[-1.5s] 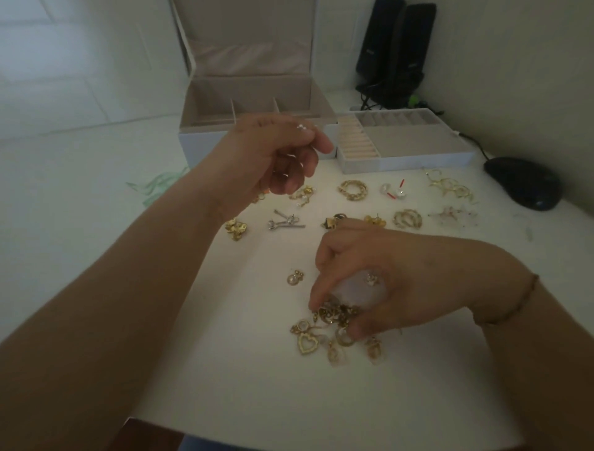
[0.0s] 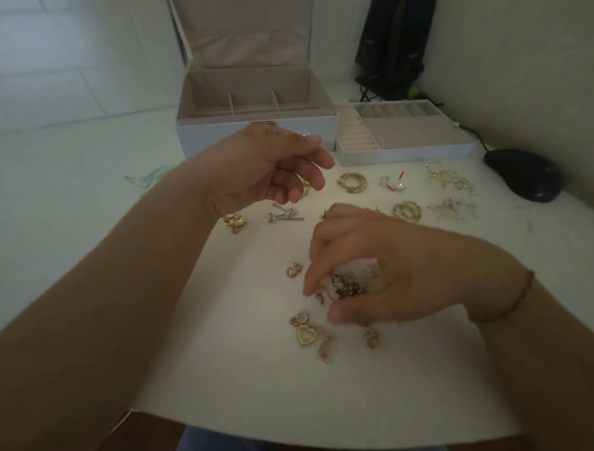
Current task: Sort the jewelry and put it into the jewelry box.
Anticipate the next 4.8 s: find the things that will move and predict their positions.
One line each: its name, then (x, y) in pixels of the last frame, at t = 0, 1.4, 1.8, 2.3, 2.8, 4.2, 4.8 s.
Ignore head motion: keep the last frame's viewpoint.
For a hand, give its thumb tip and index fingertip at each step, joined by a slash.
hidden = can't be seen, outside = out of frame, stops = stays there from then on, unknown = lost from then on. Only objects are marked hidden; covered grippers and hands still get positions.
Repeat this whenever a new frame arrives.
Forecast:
gold heart earrings: (304, 331) hidden (272, 259) (238, 259) (239, 261) hidden (241, 259)
dark bronze dangle earrings: (346, 286) (346, 286) (346, 286) (346, 286) (346, 286) (346, 286) (336, 302)
left hand: (319, 141)/(330, 168) (256, 264)/(273, 255) (294, 270)/(294, 251) (233, 269)/(244, 258) (246, 275)/(255, 249) (343, 298)/(342, 274) (352, 304)/(347, 295)
right hand: (324, 320)/(305, 293) (324, 339)/(305, 318) (281, 256)/(289, 255) (281, 281)/(283, 276) (287, 324)/(278, 266) (363, 205)/(347, 197) (363, 206)/(342, 211)

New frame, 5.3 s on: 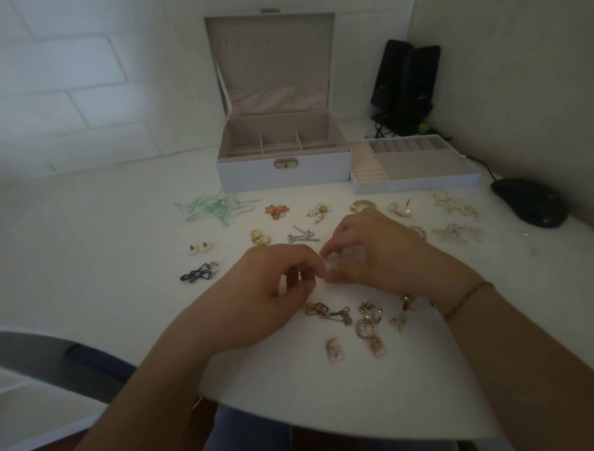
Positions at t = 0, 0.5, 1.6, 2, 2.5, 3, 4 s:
gold ball earrings: (408, 301) (408, 301) (408, 301) (408, 301) (408, 301) (422, 305) (393, 260)
gold drop earrings with stars: (348, 234) (342, 240) (346, 257) (354, 268) stops
left hand: (308, 279)/(327, 277) (300, 246)/(309, 242) (312, 259)/(318, 250) (328, 324)/(341, 300) (318, 292)/(330, 279) (318, 283)/(329, 276) (314, 280)/(325, 277)
right hand: (320, 276)/(317, 257) (334, 227)/(337, 229) (353, 266)/(343, 261) (370, 295)/(356, 284) (358, 293)/(351, 286) (418, 310)/(399, 302) (404, 264)/(389, 264)

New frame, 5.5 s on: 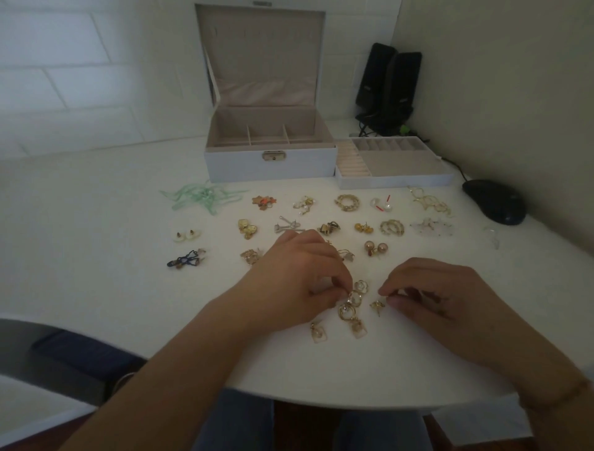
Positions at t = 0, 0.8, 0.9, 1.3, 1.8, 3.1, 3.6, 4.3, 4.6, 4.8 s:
gold ring earring: (347, 312) (347, 312) (347, 312) (347, 312) (347, 312) (347, 312) (347, 312) (347, 312) (361, 302) (371, 295)
small star stud earring: (382, 298) (374, 263) (411, 249) stops
round flower stud earring: (361, 287) (361, 287) (361, 287) (361, 287) (361, 287) (364, 287) (454, 253) (436, 251) stops
left hand: (348, 291)/(352, 289) (340, 259)/(346, 240) (336, 263)/(345, 245) (323, 253)/(334, 242) (316, 261)/(337, 250) (299, 283)/(318, 275) (299, 281)/(315, 274) (292, 271)/(314, 274) stops
right hand: (392, 298)/(377, 294) (372, 273)/(371, 264) (406, 259)/(407, 252) (409, 254)/(405, 247) (387, 304)/(376, 286) (362, 292)/(351, 282) (451, 262)/(441, 259) (350, 299)/(362, 298) (348, 298)/(360, 307) (367, 293)/(369, 291)

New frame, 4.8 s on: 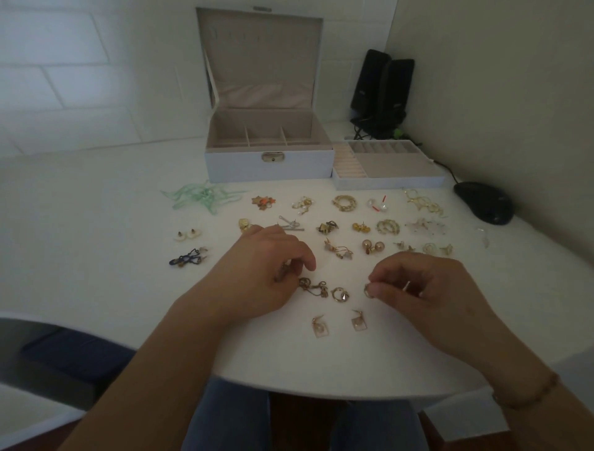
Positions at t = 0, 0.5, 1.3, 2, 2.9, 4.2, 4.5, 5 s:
gold ring earring: (370, 290) hidden hidden (471, 255) stops
gold ring earring: (341, 295) (336, 295) (412, 273) (473, 256) stops
dark bronze dangle earrings: (314, 287) (314, 287) (314, 287) (318, 289) (311, 291) (286, 308) stops
left hand: (293, 267)/(314, 271) (291, 267)/(311, 270) (294, 265)/(314, 269) (294, 286)/(318, 281) (307, 300)/(322, 267) (239, 258)/(263, 237) (239, 262)/(265, 242) (218, 192)/(223, 165)
right hand: (366, 288)/(369, 286) (349, 293)/(337, 295) (471, 285)/(466, 287) (423, 294)/(417, 280) (411, 297)/(401, 292) (389, 273)/(401, 281) (369, 281)/(376, 285) (368, 264)/(367, 258)

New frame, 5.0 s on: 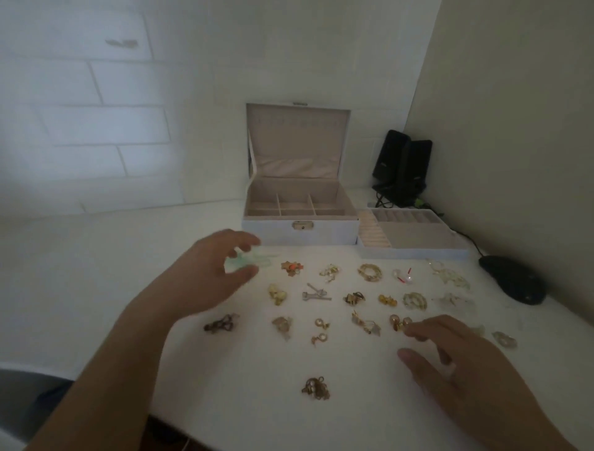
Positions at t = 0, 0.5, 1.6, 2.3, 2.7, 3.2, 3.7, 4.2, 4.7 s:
white jewelry box: (299, 191) (297, 188) (230, 196) stops
mint green ribbon earrings: (249, 261) (249, 261) (249, 261) (188, 203) (186, 221) (195, 230) stops
orange flower earrings: (292, 268) (292, 268) (292, 268) (292, 268) (292, 268) (292, 268) (292, 268) (293, 268) (267, 183)
left hand: (256, 263)/(262, 239) (252, 221)/(254, 216) (175, 220)/(177, 221) (168, 214)/(177, 197) (156, 209)/(170, 198) (170, 216)/(180, 216) (184, 212)/(198, 223) (169, 200)/(187, 214) (156, 195)/(182, 203)
right hand: (400, 350)/(398, 342) (346, 231)/(351, 216) (215, 252)/(224, 254) (200, 204)/(192, 202) (191, 223)/(186, 221) (216, 195)/(210, 194) (290, 273)/(272, 263) (297, 267)/(289, 266) (273, 175)/(271, 171)

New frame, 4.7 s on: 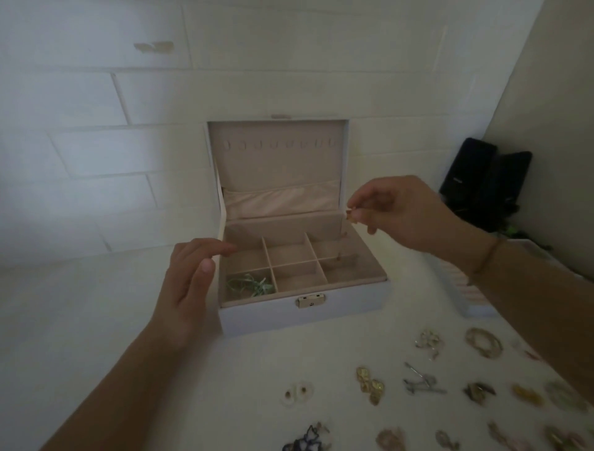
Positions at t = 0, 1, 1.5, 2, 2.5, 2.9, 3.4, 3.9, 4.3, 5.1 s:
orange flower earrings: (347, 226) (319, 248) stops
gold star and pearl dangle earrings: (428, 341) (428, 341) (432, 346) (407, 304) (338, 226) (355, 207) (345, 201) (336, 241) stops
left hand: (205, 250)/(233, 251) (206, 253)/(237, 246) (212, 254)/(236, 250) (212, 251)/(235, 252) (211, 251)/(235, 252) (211, 251)/(236, 251) (211, 248)/(235, 249) (213, 250)/(236, 251) (224, 255)/(243, 258) (222, 257)/(236, 258)
right hand: (353, 213)/(351, 208) (353, 216)/(348, 214) (436, 356)/(417, 347) (396, 275)/(391, 270) (340, 213)/(336, 208) (361, 181)/(358, 175) (358, 162)/(354, 154) (340, 226)/(330, 222) (348, 237)/(339, 236) (488, 357)/(482, 355)

